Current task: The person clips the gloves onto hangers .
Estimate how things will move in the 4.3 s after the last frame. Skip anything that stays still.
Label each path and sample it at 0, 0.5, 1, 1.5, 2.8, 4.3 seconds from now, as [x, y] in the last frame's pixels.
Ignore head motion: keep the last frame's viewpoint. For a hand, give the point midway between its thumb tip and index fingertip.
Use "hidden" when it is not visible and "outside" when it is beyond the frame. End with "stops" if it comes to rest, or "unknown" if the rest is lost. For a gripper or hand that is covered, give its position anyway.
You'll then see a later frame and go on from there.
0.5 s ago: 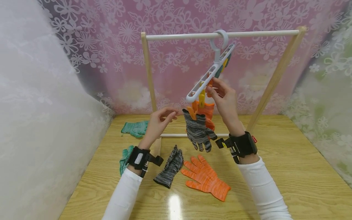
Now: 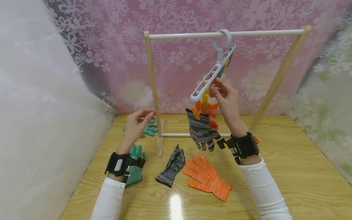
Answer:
green knit glove: [134, 166] [134, 166] [134, 166] [133, 166] [142, 166] [147, 168]
left hand: [157, 113] [141, 124] [135, 137] [138, 155] [144, 162] [154, 160]

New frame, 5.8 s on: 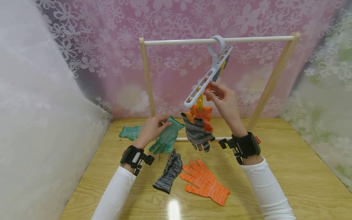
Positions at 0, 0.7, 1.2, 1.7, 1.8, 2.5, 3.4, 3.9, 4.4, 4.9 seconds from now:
green knit glove: [167, 136] [177, 129] [180, 127] [209, 105] [209, 105] [210, 102] [212, 102] [210, 104] [210, 107] [209, 108]
left hand: [174, 120] [187, 111] [192, 104] [194, 103] [196, 102] [198, 99] [200, 95] [198, 97] [190, 99] [178, 100]

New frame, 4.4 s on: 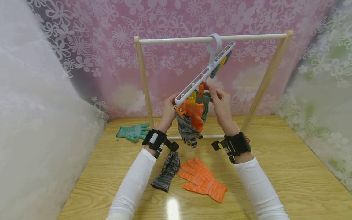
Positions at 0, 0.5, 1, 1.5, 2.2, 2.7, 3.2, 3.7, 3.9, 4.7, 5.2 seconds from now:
green knit glove: [204, 105] [203, 106] [200, 107] [196, 103] stops
green knit glove: [133, 132] [133, 132] [133, 132] [133, 132] [133, 132] [133, 132] [133, 132] [138, 132] [136, 131] [136, 137] [135, 150]
left hand: [186, 98] [174, 98] [165, 102] [161, 102] [169, 108] [162, 114] [144, 115] [144, 123] [145, 131] [142, 140] [141, 151]
right hand: [210, 85] [210, 89] [207, 93] [199, 96] [234, 80] [230, 78] [230, 81] stops

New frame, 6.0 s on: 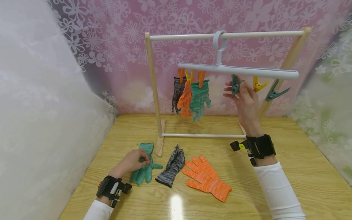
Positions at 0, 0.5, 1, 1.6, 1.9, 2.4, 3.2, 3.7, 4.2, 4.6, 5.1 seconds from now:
green knit glove: [144, 164] [144, 167] [145, 167] [144, 166] [144, 160] [158, 133] [193, 124] [208, 118] [214, 116] [217, 116] [217, 117]
left hand: [152, 163] [150, 153] [145, 149] [145, 149] [145, 143] [160, 120] [194, 110] [211, 105] [216, 103] [218, 102] [219, 100]
right hand: [238, 80] [237, 79] [234, 80] [231, 81] [229, 82] stops

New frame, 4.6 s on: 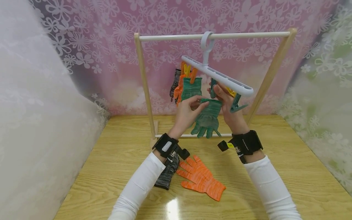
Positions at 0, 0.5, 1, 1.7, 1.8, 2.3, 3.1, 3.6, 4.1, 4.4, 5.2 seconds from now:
green knit glove: [208, 117] [208, 117] [208, 114] [207, 113] [207, 113] [209, 111] [215, 112] [206, 111] stops
left hand: [210, 102] [210, 100] [209, 98] [209, 96] [209, 95] [209, 92] [209, 97] [205, 106] [190, 122] [182, 134] [163, 168]
right hand: [217, 82] [218, 82] [218, 80] [218, 80] [218, 80] [218, 80] [222, 94] [228, 93] [224, 91] stops

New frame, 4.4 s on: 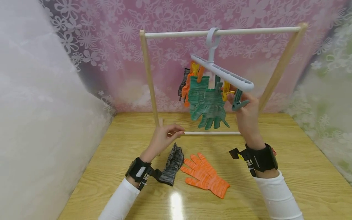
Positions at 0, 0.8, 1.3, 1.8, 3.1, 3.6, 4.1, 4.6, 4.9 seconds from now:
black and grey striped glove: [173, 165] [171, 164] [174, 163] [175, 164] [173, 142] [176, 136] [187, 138] [196, 140] [198, 139]
left hand: [186, 132] [168, 165] [173, 170] [178, 176] [175, 139] [182, 127] [194, 127] [205, 128] [208, 124]
right hand: [229, 89] [228, 89] [229, 88] [229, 89] [224, 90] stops

